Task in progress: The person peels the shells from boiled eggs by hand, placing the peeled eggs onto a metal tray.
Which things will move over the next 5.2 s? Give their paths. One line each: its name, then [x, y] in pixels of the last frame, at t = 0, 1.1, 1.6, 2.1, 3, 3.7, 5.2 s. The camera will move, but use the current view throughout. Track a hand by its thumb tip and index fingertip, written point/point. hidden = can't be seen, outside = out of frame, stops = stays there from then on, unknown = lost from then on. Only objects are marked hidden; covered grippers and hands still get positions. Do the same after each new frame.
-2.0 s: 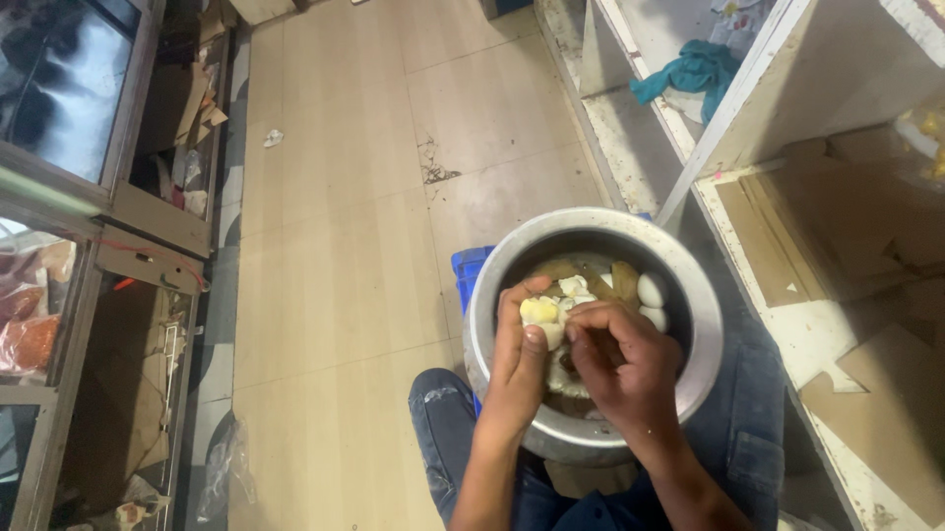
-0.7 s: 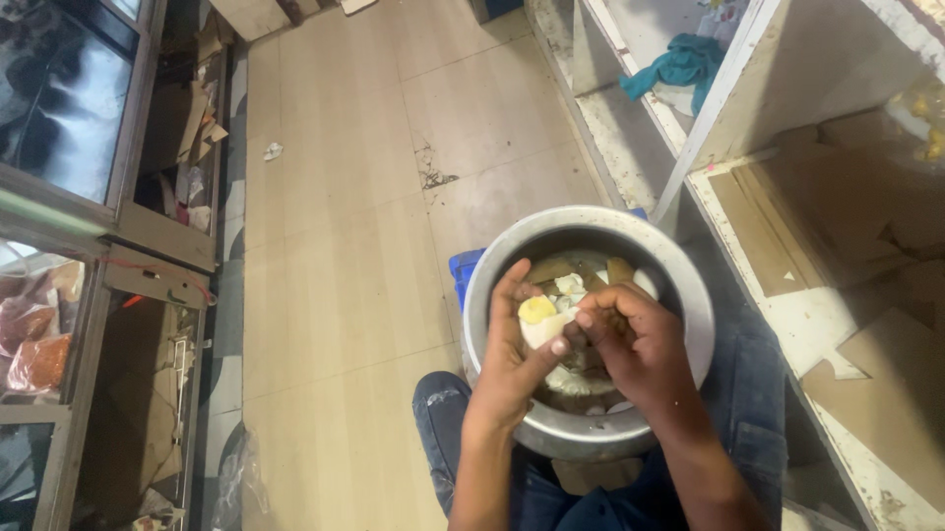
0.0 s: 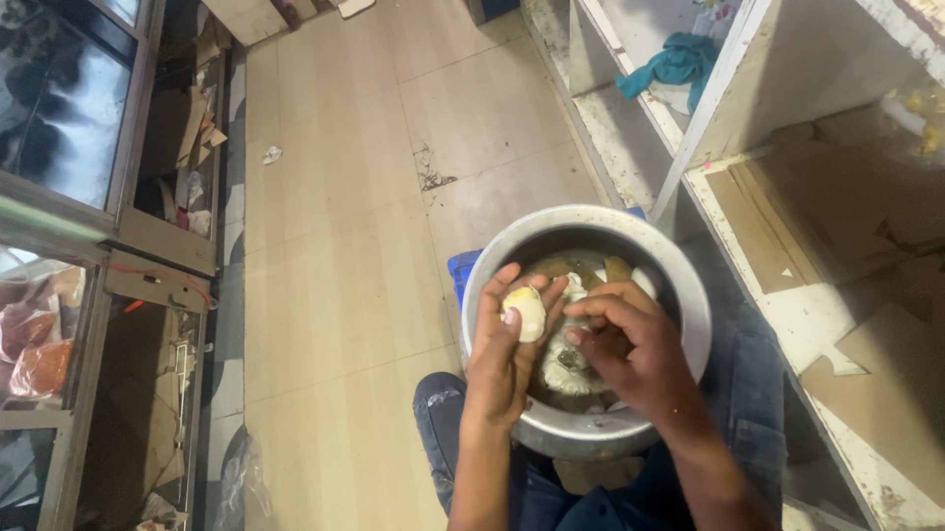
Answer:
left hand: [515, 310]/[516, 268] [528, 317]/[521, 272] [528, 312]/[523, 272] [511, 310]/[508, 265] [525, 303]/[519, 299] stops
right hand: [568, 335]/[568, 313] [556, 328]/[562, 306] [560, 331]/[566, 328] [564, 368]/[566, 359] [554, 349]/[559, 315] [550, 341]/[560, 336] [547, 317]/[548, 310]

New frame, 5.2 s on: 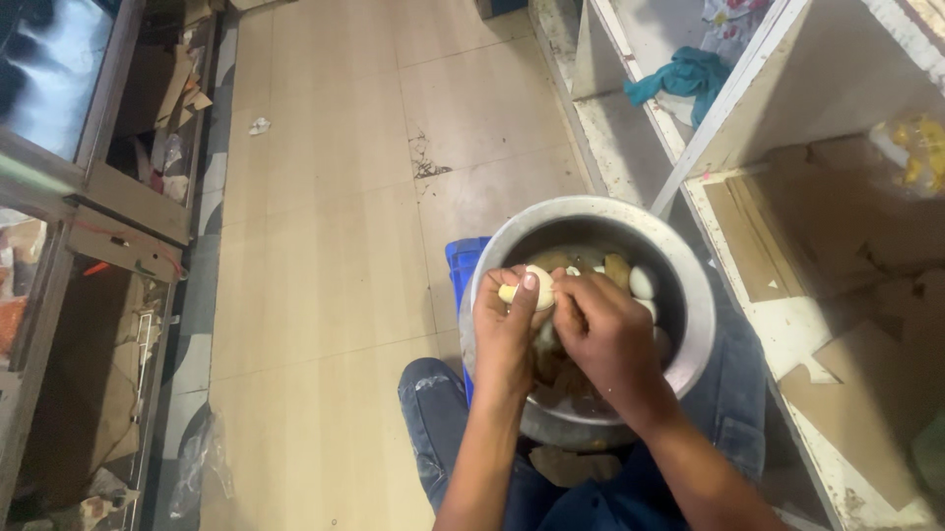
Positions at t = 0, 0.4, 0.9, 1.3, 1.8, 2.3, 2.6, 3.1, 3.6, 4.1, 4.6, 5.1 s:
broken boiled egg with exposed yolk: [532, 289] [534, 290] [541, 291] [545, 297] [535, 294] [524, 287] [532, 292] [550, 299] [539, 292] [538, 302] [551, 290] [561, 291]
left hand: [528, 279]/[521, 282] [515, 275]/[529, 279] [527, 278]/[535, 283] [537, 284]/[538, 290] [514, 278]/[529, 278] [494, 276]/[524, 264] [507, 275]/[540, 271] [528, 281]/[545, 284] [507, 277]/[532, 266] [543, 297]/[536, 268] [534, 286]/[554, 263] [571, 311]/[568, 259]
right hand: [558, 293]/[559, 286] [568, 314]/[589, 315] [556, 313]/[566, 302] [557, 321]/[565, 314] [555, 323]/[559, 317] [588, 320]/[587, 306] [547, 311]/[551, 297] [581, 297]/[579, 295] [589, 313]/[586, 286] [571, 316]/[571, 303] [560, 301]/[563, 277] [582, 299]/[593, 287]

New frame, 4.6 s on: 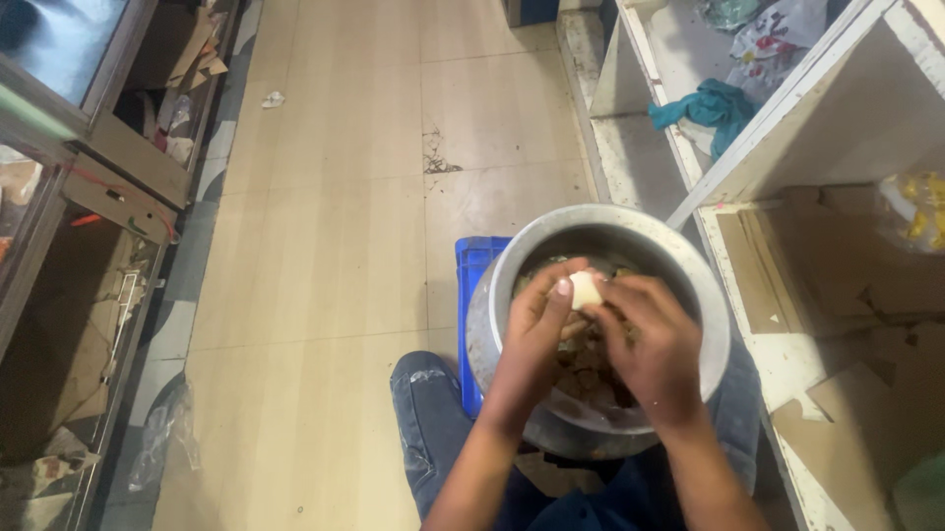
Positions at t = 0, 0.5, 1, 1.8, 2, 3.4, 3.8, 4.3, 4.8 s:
left hand: [565, 284]/[583, 265] [600, 313]/[600, 263] [600, 310]/[599, 272] [598, 310]/[595, 278] [603, 316]/[605, 278] [586, 329]/[606, 292] [587, 316]/[592, 277] [587, 321]/[594, 282] [588, 314]/[583, 270]
right hand: [590, 301]/[597, 278] [611, 303]/[624, 292] [620, 306]/[632, 292] [628, 300]/[631, 288] [639, 292]/[644, 284] [605, 320]/[616, 320] [615, 317]/[627, 316] [603, 316]/[613, 311] [643, 331]/[623, 310]

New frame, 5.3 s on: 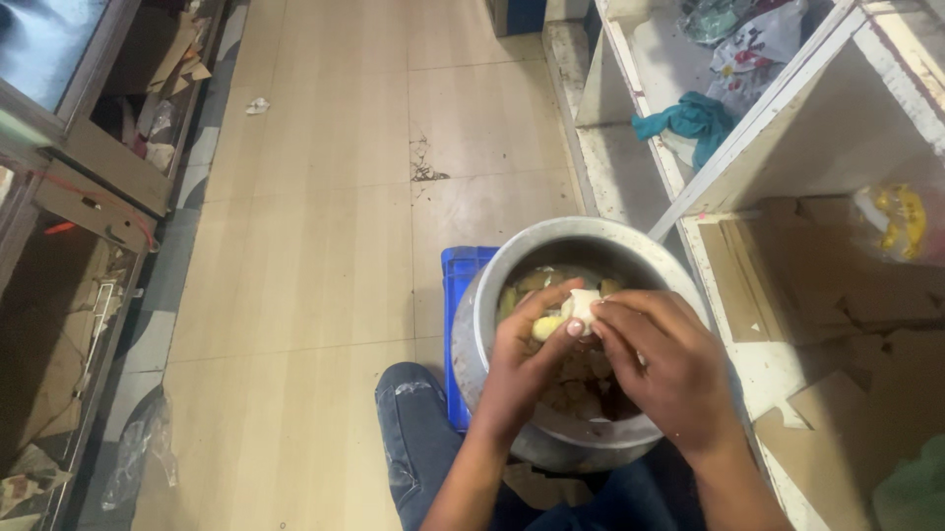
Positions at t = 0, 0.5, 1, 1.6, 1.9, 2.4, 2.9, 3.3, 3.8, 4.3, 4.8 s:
left hand: [581, 325]/[582, 286] [593, 336]/[585, 299] [591, 336]/[593, 297] [589, 333]/[590, 294] [573, 316]/[572, 289] [566, 309]/[570, 300] [562, 306]/[566, 301] [564, 308]/[565, 306] [539, 293]/[549, 296] [556, 308]/[565, 309] [566, 310]/[571, 319]
right hand: [597, 328]/[596, 307] [601, 332]/[601, 313] [618, 315]/[621, 305] [663, 278]/[666, 280] [613, 328]/[599, 306] [587, 331]/[591, 323] [581, 339]/[589, 312] [589, 325]/[594, 310] [604, 342]/[636, 348] [561, 347]/[561, 303] [597, 330]/[585, 303]

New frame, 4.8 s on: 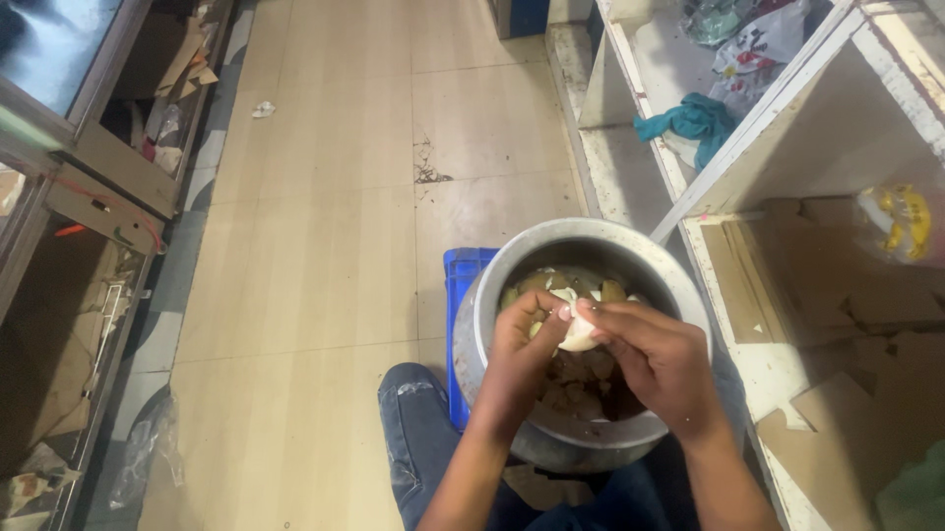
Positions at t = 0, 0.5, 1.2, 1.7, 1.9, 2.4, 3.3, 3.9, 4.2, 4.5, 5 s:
broken boiled egg with exposed yolk: [574, 327] [577, 342] [587, 347] [585, 340] [586, 336] [573, 326] [588, 329] [595, 329] stops
left hand: [567, 311]/[572, 320] [576, 322]/[580, 326] [580, 323]/[581, 327] [575, 314]/[581, 321] [569, 311]/[572, 317] [572, 327]/[580, 293] [587, 336]/[572, 296] [602, 347]/[593, 293] [595, 341]/[587, 304] [601, 348]/[600, 304] [595, 336]/[593, 300]
right hand: [598, 331]/[585, 304] [604, 338]/[599, 335] [611, 327]/[612, 322] [595, 374]/[608, 306] [585, 358]/[596, 312] [585, 356]/[597, 317] [594, 351]/[604, 311] [593, 351]/[608, 314] [595, 346]/[611, 311] [599, 347]/[610, 306] [596, 349]/[616, 305]

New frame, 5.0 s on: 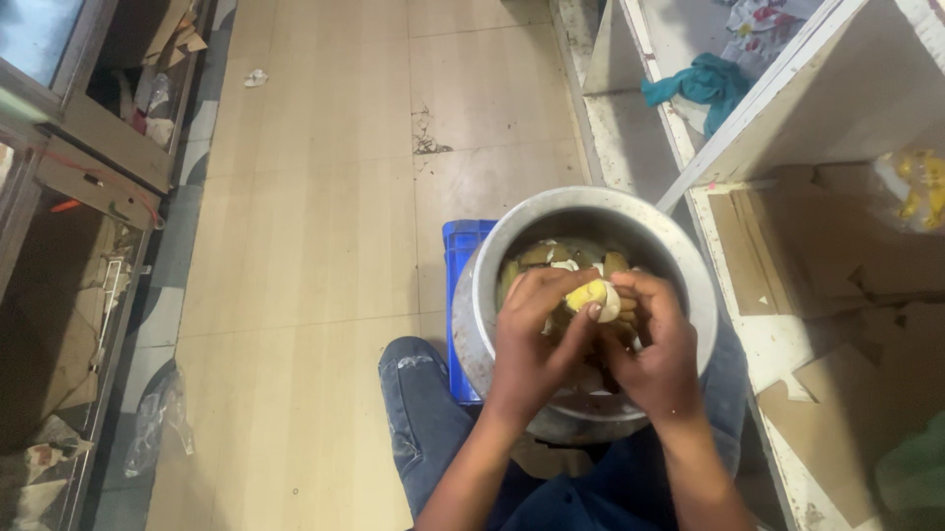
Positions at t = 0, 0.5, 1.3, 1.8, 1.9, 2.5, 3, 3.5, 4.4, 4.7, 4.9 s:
broken boiled egg with exposed yolk: [594, 299] [608, 303] [798, 301] outside outside outside outside hidden hidden hidden hidden
left hand: [594, 307]/[592, 270] [602, 322]/[578, 255] [585, 316]/[549, 241] [568, 301]/[542, 247] [564, 300]/[539, 247] [547, 297]/[525, 250] [567, 282]/[550, 244] [470, 259]/[495, 230] [527, 404]/[501, 329] [418, 380]/[387, 347] [412, 334]/[381, 303]
right hand: [595, 320]/[617, 275] [594, 323]/[621, 268] [726, 333]/[756, 274] outside outside outside outside [573, 286]/[570, 279] [624, 351]/[618, 343] [614, 367]/[602, 360] [595, 348]/[594, 348]

